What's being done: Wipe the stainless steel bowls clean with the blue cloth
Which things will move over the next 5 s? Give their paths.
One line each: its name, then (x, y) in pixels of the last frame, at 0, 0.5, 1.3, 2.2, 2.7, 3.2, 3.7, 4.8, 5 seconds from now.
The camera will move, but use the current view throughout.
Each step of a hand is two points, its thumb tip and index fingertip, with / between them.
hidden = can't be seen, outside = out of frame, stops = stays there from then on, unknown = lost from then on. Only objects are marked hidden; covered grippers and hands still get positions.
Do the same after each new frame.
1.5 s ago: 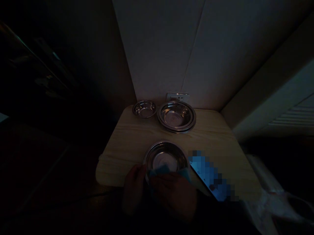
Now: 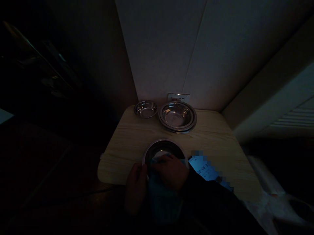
blue cloth: (165, 189) (164, 187) (165, 185) (158, 188) (156, 182) (157, 181) (159, 179) (168, 180) (172, 181)
stainless steel bowl: (165, 163) (165, 162) (164, 161) (162, 159) (162, 159) (161, 158) (160, 157) (162, 160) (162, 161)
right hand: (158, 172)/(152, 169) (158, 166)/(152, 163) (160, 171)/(150, 165) (155, 181)/(144, 163) (150, 174)/(143, 157) (149, 174)/(146, 169) (151, 179)/(147, 175) (155, 187)/(148, 179) (160, 189)/(153, 181)

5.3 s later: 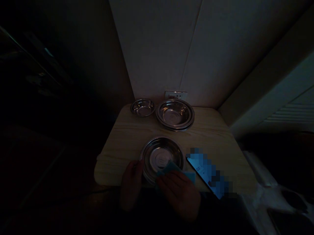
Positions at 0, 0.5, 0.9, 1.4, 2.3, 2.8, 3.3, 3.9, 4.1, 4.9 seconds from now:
blue cloth: (176, 178) (173, 176) (167, 181) (161, 183) (163, 186) (168, 190) (161, 183) (157, 182) (159, 182) (167, 179)
right hand: (164, 187)/(157, 180) (163, 188)/(155, 182) (152, 184)/(146, 178) (151, 185)/(145, 174) (159, 161)/(156, 154) (164, 184)/(156, 179) (155, 169)/(149, 161) (151, 182)/(144, 160) (156, 190)/(146, 166) (160, 190)/(150, 181)

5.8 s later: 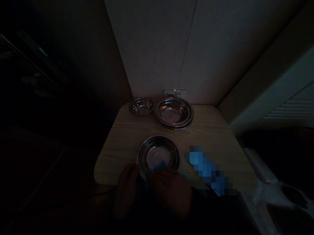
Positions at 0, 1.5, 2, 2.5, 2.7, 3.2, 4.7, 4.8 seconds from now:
blue cloth: (163, 178) (166, 180) (175, 180) (166, 182) (173, 180) (169, 181) (165, 180) (164, 181)
left hand: (139, 165)/(141, 167) (141, 159)/(141, 164) (141, 157)/(141, 162) (140, 170)/(141, 174) (140, 164)/(142, 172) (143, 165)/(144, 172) (145, 169)/(146, 175) (144, 168)/(145, 174)
right hand: (151, 183)/(146, 179) (149, 187)/(146, 186) (162, 189)/(156, 186) (154, 187)/(148, 184) (162, 191)/(155, 188) (157, 191)/(150, 185) (153, 182)/(147, 179) (153, 183)/(147, 180)

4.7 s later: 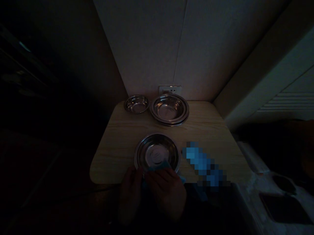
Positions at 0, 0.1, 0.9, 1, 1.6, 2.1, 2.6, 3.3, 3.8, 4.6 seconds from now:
blue cloth: (162, 177) (161, 178) (175, 176) (174, 177) (175, 177) (174, 177) (154, 181) (159, 181) (155, 178) (165, 177)
stainless steel bowl: (157, 156) (157, 157) (158, 163) (159, 163) (158, 164) (158, 164) (157, 161) stops
left hand: (142, 167)/(143, 173) (141, 166)/(142, 172) (139, 158)/(139, 163) (140, 158)/(140, 163) (139, 156)/(138, 162) (138, 154)/(139, 160) (135, 166)/(137, 168) (134, 163)/(138, 168) (134, 164)/(137, 167) (137, 162)/(139, 166)
right hand: (149, 180)/(144, 177) (149, 181)/(144, 177) (164, 190)/(157, 187) (161, 190)/(155, 187) (161, 191)/(155, 189) (164, 191)/(157, 188) (139, 179)/(135, 171) (149, 191)/(147, 181) (145, 179)/(140, 171) (148, 182)/(144, 182)

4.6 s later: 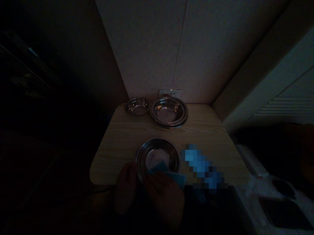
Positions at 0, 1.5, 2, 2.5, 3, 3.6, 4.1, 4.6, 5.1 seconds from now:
blue cloth: (164, 178) (168, 174) (165, 172) (165, 174) (171, 170) (172, 173) (166, 175) (166, 181) (166, 183)
stainless steel bowl: (158, 162) (155, 160) (151, 157) (154, 159) (155, 160) (156, 161) (158, 161) stops
left hand: (137, 162)/(139, 167) (130, 163)/(135, 166) (135, 171)/(136, 173) (136, 168)/(138, 173) unknown
right hand: (147, 183)/(143, 182) (155, 188)/(148, 182) (155, 186)/(147, 180) (156, 189)/(147, 180) (163, 186)/(156, 174) (160, 188)/(156, 176) (153, 191)/(150, 177) (151, 177)/(146, 167) (153, 173)/(148, 161)

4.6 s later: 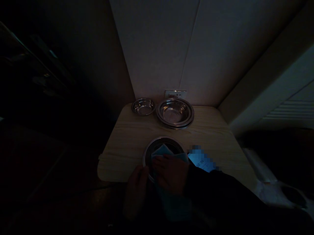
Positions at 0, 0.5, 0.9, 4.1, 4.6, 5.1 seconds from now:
blue cloth: (171, 181) (170, 183) (169, 180) (161, 175) (163, 179) (166, 178)
stainless steel bowl: (164, 161) (165, 159) (165, 159) (160, 155) stops
left hand: (148, 166)/(149, 174) (149, 165)/(150, 173) (149, 165)/(150, 170) (145, 176)/(148, 169) stops
right hand: (156, 177)/(151, 166) (158, 172)/(153, 160) (157, 176)/(152, 168) (153, 175)/(148, 171) (152, 161)/(150, 154) (157, 172)/(152, 171)

